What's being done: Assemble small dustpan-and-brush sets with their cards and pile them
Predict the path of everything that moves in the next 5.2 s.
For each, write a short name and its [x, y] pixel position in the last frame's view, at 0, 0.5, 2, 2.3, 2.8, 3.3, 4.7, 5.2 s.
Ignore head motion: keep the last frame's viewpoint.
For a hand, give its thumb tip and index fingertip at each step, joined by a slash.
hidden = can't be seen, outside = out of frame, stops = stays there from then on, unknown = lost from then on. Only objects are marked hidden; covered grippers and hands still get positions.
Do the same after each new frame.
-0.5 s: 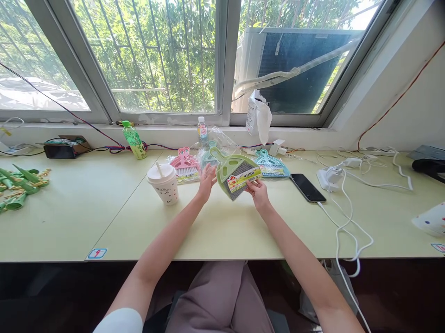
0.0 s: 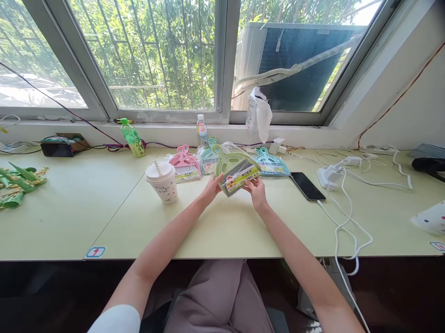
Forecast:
clear plastic bag: [234, 164] [236, 166] [240, 174] [230, 168] [234, 171] [230, 170] [238, 173] [239, 175]
left hand: [226, 175]/[230, 172] [235, 184]/[228, 175] [233, 187]/[230, 178] [225, 181]/[221, 171] [230, 184]/[224, 173] [227, 183]/[221, 171] [233, 186]/[228, 175] [234, 188]/[228, 175]
right hand: [245, 179]/[249, 175] [248, 178]/[248, 170] [261, 177]/[261, 176] [253, 174]/[250, 180] [249, 178]/[254, 179] [246, 180]/[250, 179] stops

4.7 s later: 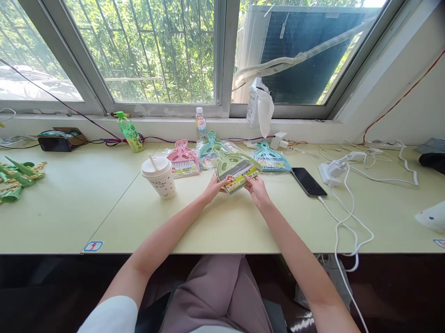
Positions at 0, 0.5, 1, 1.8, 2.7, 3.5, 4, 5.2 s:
green dustpan-and-brush set with card: [237, 171] [238, 173] [240, 170] [235, 170] [233, 174] [232, 174] [233, 169] [269, 158]
clear plastic bag: [237, 168] [238, 170] [240, 168] [235, 169] [233, 174] [232, 174] [233, 169] [269, 158]
left hand: [232, 181]/[227, 170] [232, 184]/[227, 170] [239, 185]/[235, 177] [230, 179]/[228, 173] [223, 180]/[227, 182] [227, 183]/[225, 173] [218, 173]/[220, 168] [212, 179]/[214, 175]
right hand: [243, 175]/[247, 174] [244, 175]/[247, 174] [246, 175]/[249, 174] [243, 174]/[243, 176] [254, 170]/[251, 173] [249, 178]/[248, 176] [248, 174]/[247, 174] [280, 161]/[284, 157]

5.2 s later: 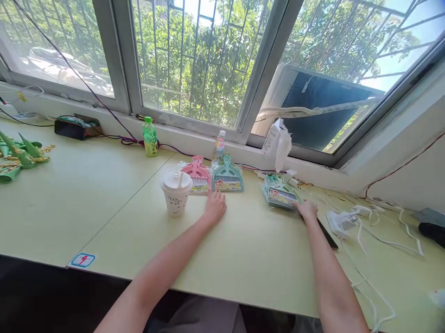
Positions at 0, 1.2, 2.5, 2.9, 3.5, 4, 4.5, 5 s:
green dustpan-and-brush set with card: [282, 193] [292, 198] stops
clear plastic bag: [282, 193] [292, 198] stops
teal dustpan: [227, 177] [238, 203] [233, 183] [248, 193] [249, 200] [265, 199] [263, 198] [246, 206]
teal hand brush: [227, 175] [238, 200] [233, 183] [246, 195] [248, 200] [266, 201] [264, 200] [245, 208]
colourful printed card: [228, 186] [236, 214] [296, 240] [332, 256] stops
clear plastic bag: [227, 178] [238, 204] [237, 188] [253, 195] [253, 198] [232, 173] [201, 176] [201, 176]
right hand: [293, 200]/[298, 197] [236, 225]/[232, 228] [270, 211]/[274, 215] [264, 204]/[263, 207] [264, 207]/[266, 207] [281, 206]/[284, 204] [278, 207]/[282, 207] [275, 206]/[280, 197]

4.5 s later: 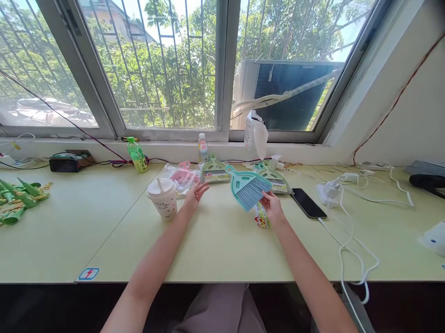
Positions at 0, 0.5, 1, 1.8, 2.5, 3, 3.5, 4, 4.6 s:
teal dustpan: [248, 187] [231, 197] [222, 200] [226, 216] [235, 199] [241, 208] [241, 208] [227, 203] [227, 198]
teal hand brush: [249, 189] [232, 199] [227, 200] [263, 224] [244, 213] [242, 207] [244, 210] [227, 201] [227, 200]
left hand: [198, 182]/[202, 180] [218, 190]/[220, 187] [214, 187]/[217, 183] [218, 200]/[211, 207] [225, 207]/[224, 202] [220, 204]/[226, 200] [219, 204]/[226, 203] [222, 191]/[223, 184] [223, 197]/[222, 191]
right hand: [262, 192]/[265, 191] [254, 191]/[258, 182] [226, 188]/[228, 189] [259, 211]/[264, 213] [237, 205]/[239, 203] [232, 202]/[231, 200] [232, 204]/[232, 203] [227, 189]/[231, 192] [262, 226]/[258, 218]

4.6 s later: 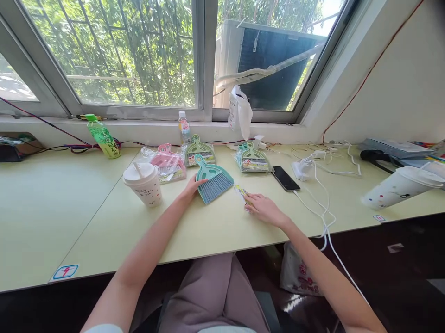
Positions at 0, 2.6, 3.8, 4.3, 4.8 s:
teal dustpan: [213, 180] [217, 176] [218, 176] [219, 175] [231, 169]
teal hand brush: [213, 182] [217, 175] [218, 175] [220, 175] [231, 168]
colourful printed card: [243, 194] [227, 174] [228, 174] [230, 174] [238, 169]
clear plastic bag: [164, 163] hidden [169, 160] [168, 160] [183, 156]
right hand: [247, 203]/[243, 196] [224, 178]/[227, 175] [226, 179]/[228, 175] [228, 178]/[230, 175] [237, 174]/[239, 170]

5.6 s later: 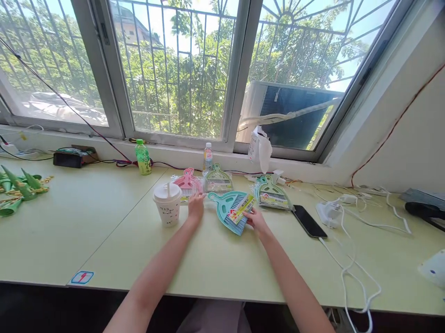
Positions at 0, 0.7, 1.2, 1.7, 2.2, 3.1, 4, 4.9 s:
teal dustpan: [232, 210] [235, 205] [234, 203] [237, 200] [239, 200] stops
teal hand brush: [232, 208] [235, 203] [233, 201] [237, 198] stops
clear plastic bag: [215, 183] [225, 184] [226, 186] [235, 192] [239, 195] [238, 196] [240, 198] [241, 200]
left hand: [200, 199]/[207, 195] [215, 206]/[227, 202] [216, 193]/[206, 186] [219, 195]/[221, 193] [226, 201]/[222, 196] [235, 209]/[234, 203] [237, 214]/[232, 200] [237, 219]/[237, 203]
right hand: [242, 212]/[243, 208] [241, 210]/[244, 207] [241, 210]/[242, 206] [242, 208]/[244, 206] [243, 209]/[247, 208] [242, 209]/[246, 207] [252, 203]/[250, 206] [253, 202]/[253, 206]

